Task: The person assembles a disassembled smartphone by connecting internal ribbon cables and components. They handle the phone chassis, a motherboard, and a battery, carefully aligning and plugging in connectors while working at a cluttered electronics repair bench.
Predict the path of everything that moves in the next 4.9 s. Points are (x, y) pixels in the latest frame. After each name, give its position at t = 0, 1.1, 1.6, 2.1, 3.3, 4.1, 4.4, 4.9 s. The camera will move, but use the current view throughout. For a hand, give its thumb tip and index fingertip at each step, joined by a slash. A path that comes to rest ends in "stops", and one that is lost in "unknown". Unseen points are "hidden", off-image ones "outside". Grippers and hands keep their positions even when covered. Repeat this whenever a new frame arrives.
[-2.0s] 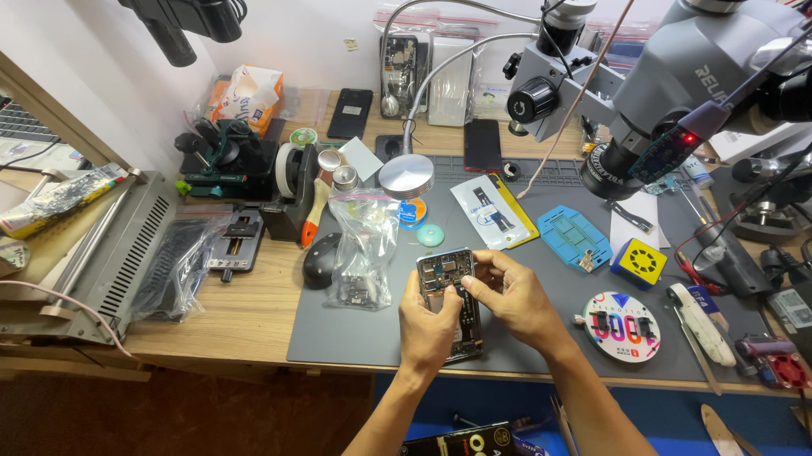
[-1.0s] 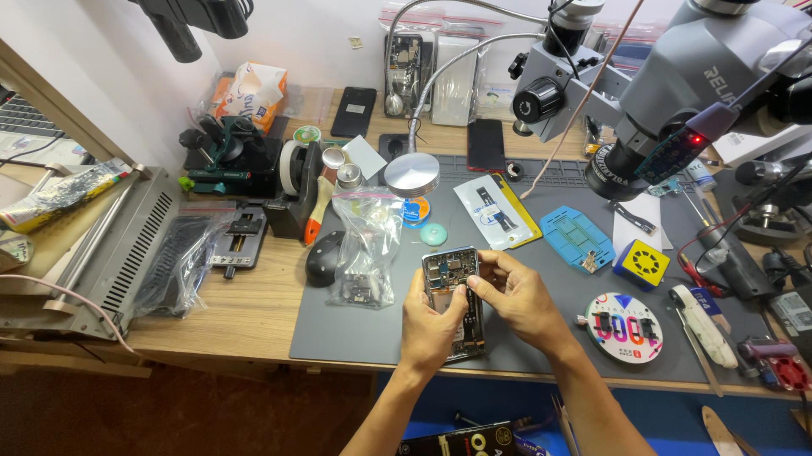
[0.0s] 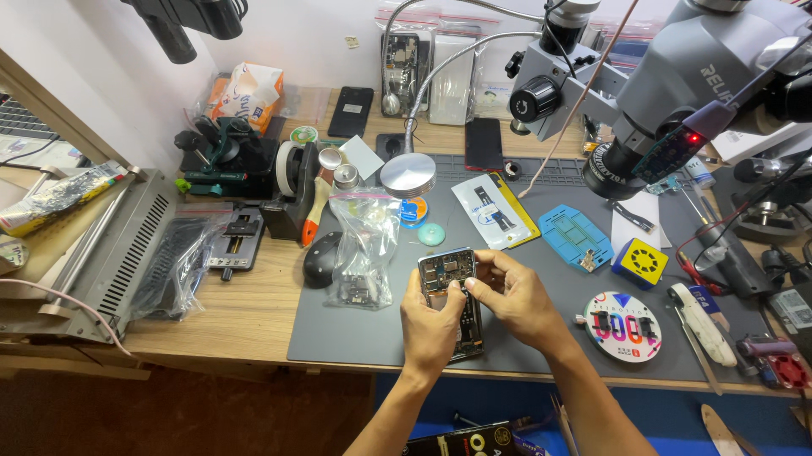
opened smartphone chassis with exposed boards: (452, 304) (457, 304) (454, 302) (449, 304) (422, 281) stops
left hand: (459, 282)/(455, 275) (466, 293)/(461, 279) (464, 294)/(458, 281) (455, 286)/(453, 275) (434, 288)/(452, 268) stops
right hand: (462, 283)/(457, 259) (471, 286)/(466, 270) (466, 285)/(460, 271) (463, 285)/(451, 268) (453, 333)/(457, 304) (459, 322)/(451, 304) stops

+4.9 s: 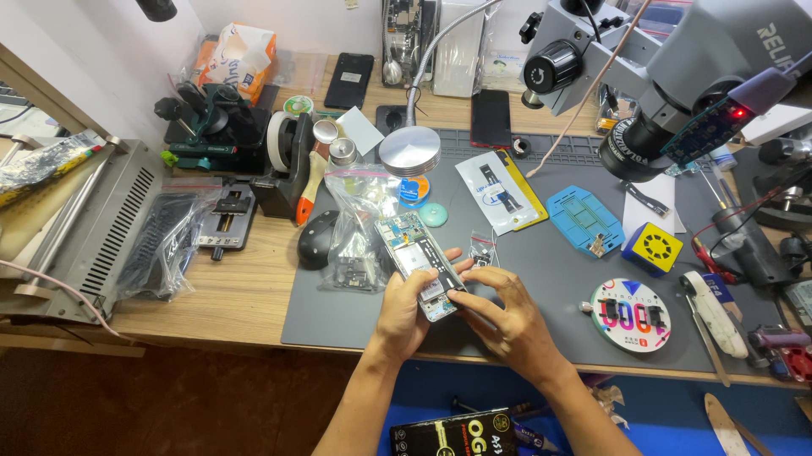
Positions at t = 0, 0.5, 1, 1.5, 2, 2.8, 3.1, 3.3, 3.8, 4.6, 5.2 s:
opened smartphone chassis with exposed boards: (420, 265) (420, 265) (420, 265) (420, 266) (421, 269) (418, 264) (418, 265) (418, 266) (415, 264) (429, 264) (438, 263)
left hand: (436, 274)/(454, 251) (438, 275)/(455, 252) (439, 276)/(456, 252) (439, 275)/(457, 253) (439, 279)/(457, 256) (437, 286)/(455, 257) (440, 288)/(452, 256) (440, 289)/(449, 253) (437, 289)/(450, 256) (450, 294)/(447, 251) (461, 288)/(453, 258)
right hand: (465, 306)/(453, 293) (464, 307)/(453, 294) (463, 308)/(454, 294) (465, 307)/(454, 295) (465, 308)/(452, 295) (461, 309)/(452, 294) (461, 307)/(448, 295) (461, 309)/(448, 299) (466, 311)/(457, 295) (464, 304)/(464, 291) (478, 296)/(480, 290)

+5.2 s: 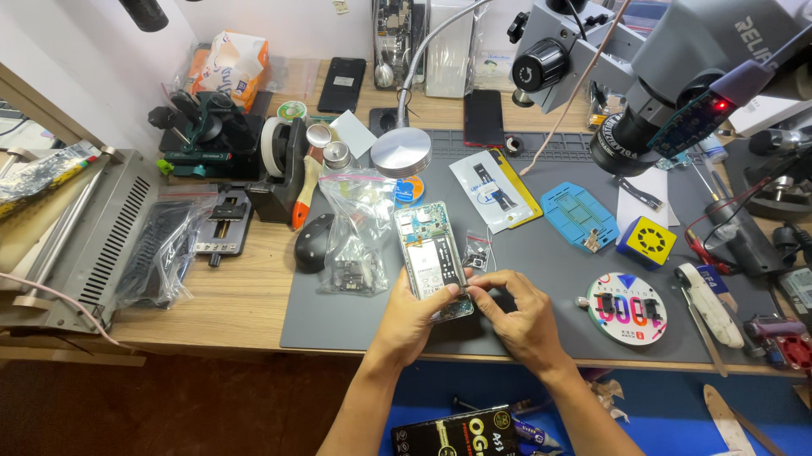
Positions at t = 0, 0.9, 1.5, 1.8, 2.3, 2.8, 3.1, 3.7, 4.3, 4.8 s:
opened smartphone chassis with exposed boards: (433, 262) (429, 264) (421, 264) (426, 254) (425, 253) (425, 254) (427, 255) (433, 256) (430, 255) (417, 247)
left hand: (456, 286)/(448, 257) (448, 277)/(439, 255) (441, 279)/(428, 253) (447, 287)/(430, 248) (454, 290)/(432, 248) (455, 291)/(433, 249) (455, 291)/(435, 251) (460, 292)/(441, 257) (458, 290)/(440, 256) (443, 289)/(434, 265)
right hand: (473, 294)/(475, 288) (463, 296)/(465, 290) (469, 310)/(457, 295) (469, 304)/(454, 290) (486, 300)/(455, 290) (474, 300)/(454, 290) (469, 299)/(454, 291) (463, 295)/(461, 289) (466, 299)/(452, 292) (472, 273)/(458, 268)

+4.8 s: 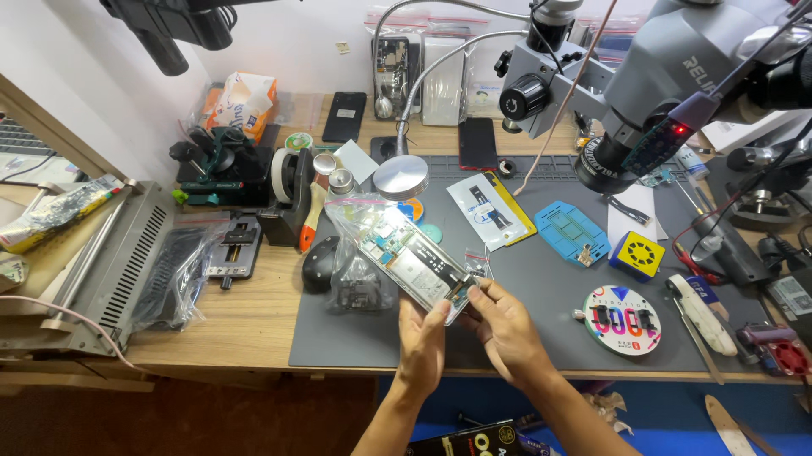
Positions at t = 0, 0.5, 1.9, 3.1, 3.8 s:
opened smartphone chassis with exposed boards: (419, 265) (470, 319) (455, 307) stops
left hand: (444, 303)/(435, 281) (438, 274)/(483, 269) (433, 283)/(454, 258) (437, 282)/(445, 260) (433, 286)/(438, 267)
right hand: (471, 288)/(458, 284) (478, 248)/(484, 275) (446, 283)/(444, 268) (452, 276)/(462, 229) (446, 291)/(452, 246)

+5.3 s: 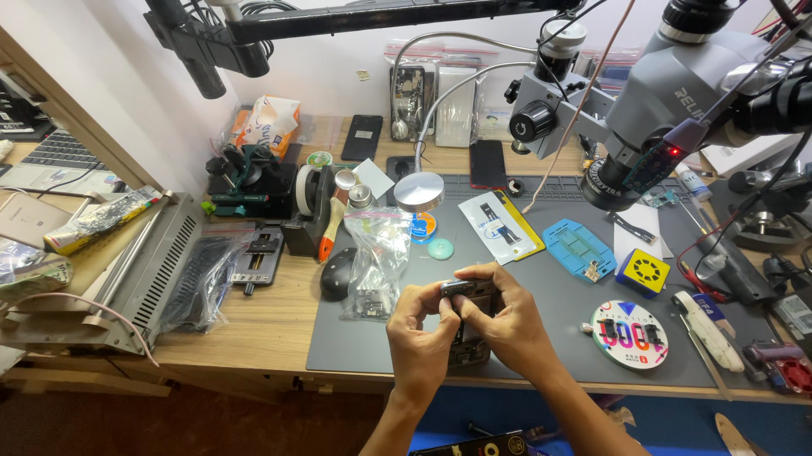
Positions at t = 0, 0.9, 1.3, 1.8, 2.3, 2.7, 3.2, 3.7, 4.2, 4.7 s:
opened smartphone chassis with exposed boards: (466, 322) (465, 333) (464, 345) (451, 297) (446, 297) (446, 297) (440, 301) stops
left hand: (448, 300)/(452, 288) (453, 298)/(446, 270) (466, 324)/(475, 307) (459, 320)/(442, 260) (412, 297)/(451, 273) (409, 294)/(455, 275) (456, 321)/(463, 288) (453, 321)/(450, 284) (456, 323)/(457, 285) (457, 325)/(462, 289)
right hand: (457, 300)/(457, 279) (473, 306)/(474, 269) (482, 315)/(475, 285) (485, 314)/(474, 283) (488, 348)/(506, 313) (487, 338)/(492, 332) (482, 343)/(485, 334) (483, 342)/(480, 325) stops

